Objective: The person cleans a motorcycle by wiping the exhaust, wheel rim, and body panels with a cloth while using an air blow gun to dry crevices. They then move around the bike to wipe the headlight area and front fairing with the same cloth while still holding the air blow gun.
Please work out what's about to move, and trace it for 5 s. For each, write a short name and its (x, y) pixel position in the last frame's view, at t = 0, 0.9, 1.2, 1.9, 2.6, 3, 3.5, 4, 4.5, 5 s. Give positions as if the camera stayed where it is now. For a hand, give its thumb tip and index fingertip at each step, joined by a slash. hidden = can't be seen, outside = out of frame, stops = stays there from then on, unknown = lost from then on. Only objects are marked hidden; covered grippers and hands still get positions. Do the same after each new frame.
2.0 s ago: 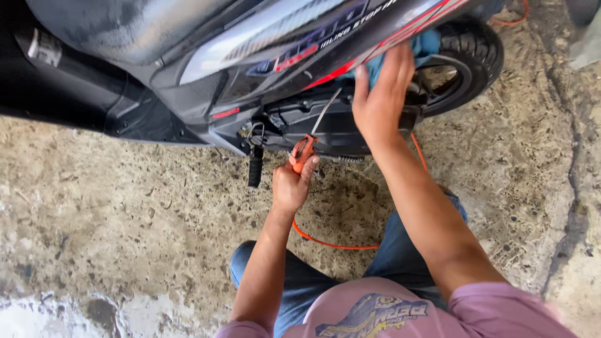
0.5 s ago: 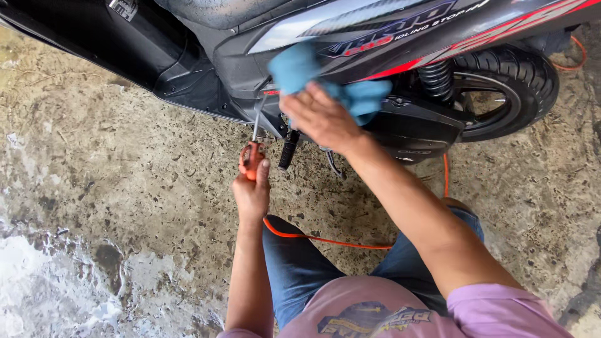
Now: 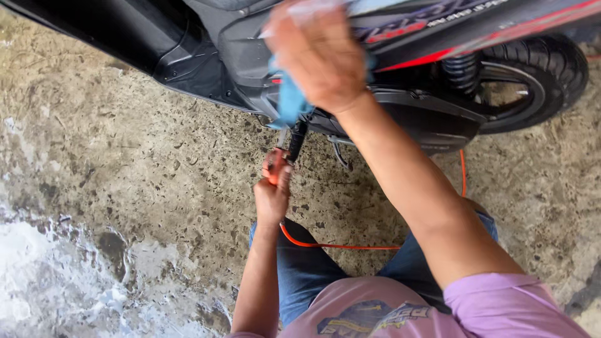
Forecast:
blue cleaning cloth: (293, 89) (498, 9) outside (248, 59) (237, 52) (286, 55) (301, 58) (376, 60) (225, 44) (207, 48)
orange air blow gun with hose: (276, 166) (294, 142) (273, 133) (200, 108) (208, 124) (224, 131) (216, 124) (254, 111) (191, 114) (198, 131)
left hand: (287, 169)/(287, 171) (311, 146)/(298, 150) (292, 135)/(282, 140) (209, 109)/(214, 117) (212, 125)/(214, 133) (228, 136)/(226, 144) (221, 127)/(221, 130) (255, 121)/(249, 122) (200, 117)/(199, 119) (204, 133)/(204, 143)
right hand: (296, 56)/(296, 29) (503, 35)/(498, 10) (342, 39)/outside (254, 63)/(257, 54) (257, 73)/(254, 60) (294, 68)/(289, 54) (294, 74)/(302, 69) (334, 58)/(347, 51) (225, 55)/(217, 33) (224, 61)/(214, 39)

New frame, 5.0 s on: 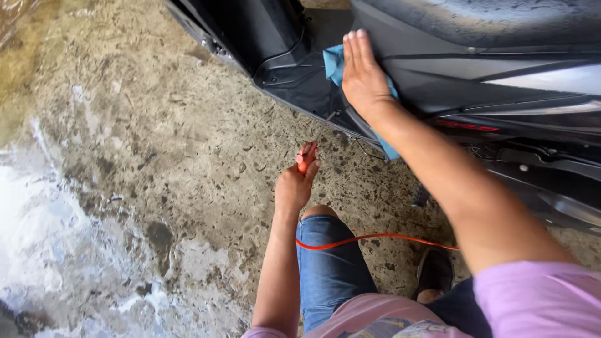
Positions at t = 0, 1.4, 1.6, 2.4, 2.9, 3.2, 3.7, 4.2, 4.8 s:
blue cleaning cloth: (338, 68) (501, 213) (521, 157) outside outside (564, 130) (596, 141) outside (590, 242)
orange air blow gun with hose: (306, 157) (415, 179) (417, 178) (453, 181) (459, 174) (465, 179) (472, 184) (468, 187) (462, 209)
left hand: (318, 164)/(306, 170) (428, 194)/(415, 186) (427, 194)/(410, 187) (461, 196)/(436, 187) (473, 188)/(443, 182) (485, 193)/(454, 186) (490, 200)/(460, 190) (484, 205)/(454, 199) (478, 225)/(452, 218)
right hand: (353, 85)/(349, 59) (508, 211)/(502, 209) (515, 178)/(526, 157) (564, 204)/(600, 185) (578, 135)/(595, 115) (564, 129)/(575, 103) (558, 70)/(567, 58) outside (572, 233)/(578, 234)

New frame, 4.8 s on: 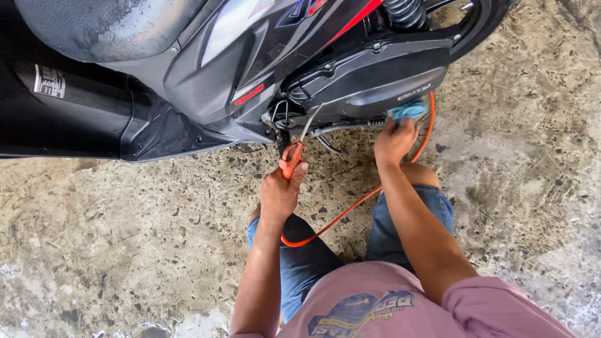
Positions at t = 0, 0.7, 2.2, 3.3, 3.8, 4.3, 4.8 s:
blue cleaning cloth: (407, 112) (374, 127) (307, 129) (408, 104) (347, 103) (373, 74) outside
orange air blow gun with hose: (291, 160) (308, 153) (268, 165) (312, 153) (260, 146) (251, 150) (255, 148)
left hand: (305, 164)/(295, 169) (320, 160)/(309, 162) (282, 168)/(275, 161) (324, 161)/(304, 166) (274, 151)/(262, 159) (264, 155)/(261, 160) (270, 156)/(263, 158)
right hand: (392, 114)/(398, 112) (397, 119)/(397, 106) (307, 135)/(305, 135) (431, 87)/(420, 86) (306, 105)/(303, 99) (308, 83)/(305, 76) outside

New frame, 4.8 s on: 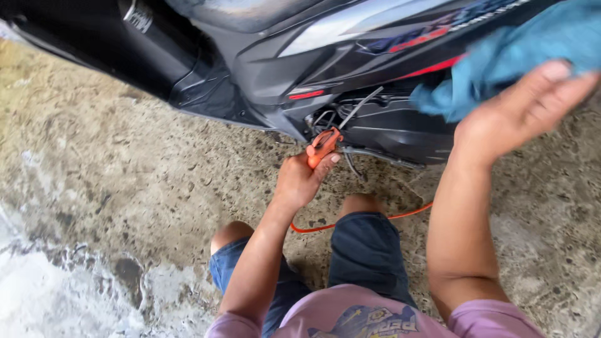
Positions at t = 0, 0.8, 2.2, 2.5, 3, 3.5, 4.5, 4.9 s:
blue cleaning cloth: (512, 58) (354, 33) (354, 43) (349, 48) (353, 60) (274, 87) (315, 111) (301, 113)
orange air blow gun with hose: (323, 147) (212, 105) (247, 92) (234, 80) (231, 88) (200, 96) (205, 91) (208, 89)
left hand: (334, 161)/(324, 159) (222, 114)/(224, 109) (253, 98)/(255, 116) (242, 85)/(244, 106) (241, 96)/(241, 115) (206, 99)/(213, 112) (208, 98)/(211, 109) (211, 95)/(208, 110)
right hand: (549, 80)/(553, 65) (349, 3)/outside outside outside (312, 54)/(325, 36) (248, 82)/(251, 75) (295, 98)/(302, 96) (277, 101)/(283, 98)

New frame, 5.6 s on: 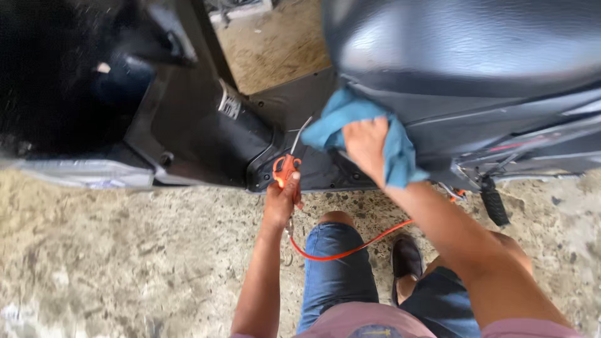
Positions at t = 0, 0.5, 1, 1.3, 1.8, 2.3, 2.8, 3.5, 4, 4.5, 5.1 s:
blue cleaning cloth: (362, 124) (357, 142) (288, 151) (227, 120) (275, 122) (260, 174) (116, 57) (150, 74) (121, 91) (102, 137) (188, 23)
orange air blow gun with hose: (285, 170) (261, 188) (235, 199) (225, 221) (240, 212) (234, 220) (81, 250) (93, 259) (93, 246) (110, 243) (106, 191)
left hand: (297, 174)/(300, 184) (272, 190)/(279, 197) (246, 200)/(238, 211) (240, 219)/(227, 209) (251, 212)/(243, 223) (246, 221)/(239, 218) (102, 240)/(73, 226) (111, 254)/(95, 245) (113, 239)/(109, 238) (130, 239)/(110, 224) (130, 184)/(100, 168)
right hand: (354, 140)/(355, 127) (335, 160)/(333, 145) (306, 106)/(294, 107) (205, 69)/(203, 43) (265, 134)/(265, 134) (259, 135)/(254, 136) (59, 45)/(64, 65) (84, 10)/outside (22, 85)/(58, 69) (111, 178)/(103, 180) (131, 17)/outside

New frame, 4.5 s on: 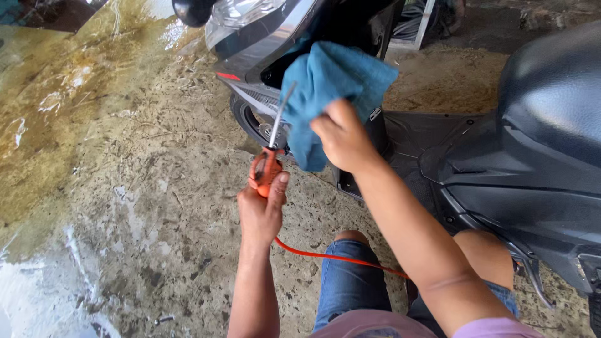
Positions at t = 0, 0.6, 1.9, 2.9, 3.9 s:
blue cleaning cloth: (331, 92) (427, 45) (411, 22) outside (351, 92)
orange air blow gun with hose: (266, 171) (306, 131) (305, 121) (310, 129) (317, 170)
left hand: (285, 176)/(270, 158) (327, 134)/(311, 112) (324, 124)/(309, 111) (330, 133)/(316, 118) (334, 177)/(320, 158)
right hand: (311, 123)/(307, 122) (392, 24)/(402, 13) outside outside (356, 117)/(349, 110)

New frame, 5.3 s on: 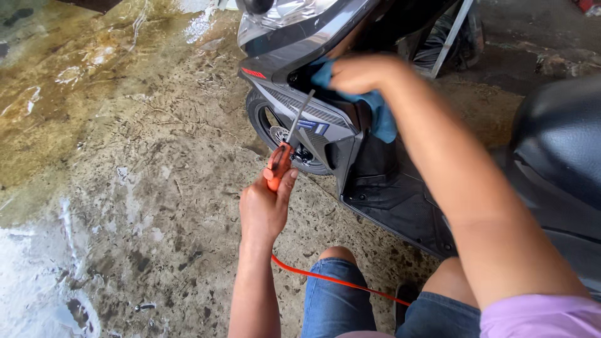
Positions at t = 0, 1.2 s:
blue cleaning cloth: (366, 99) (360, 114)
orange air blow gun with hose: (278, 165) (275, 177)
right hand: (336, 85)/(332, 86) (341, 138)/(348, 122)

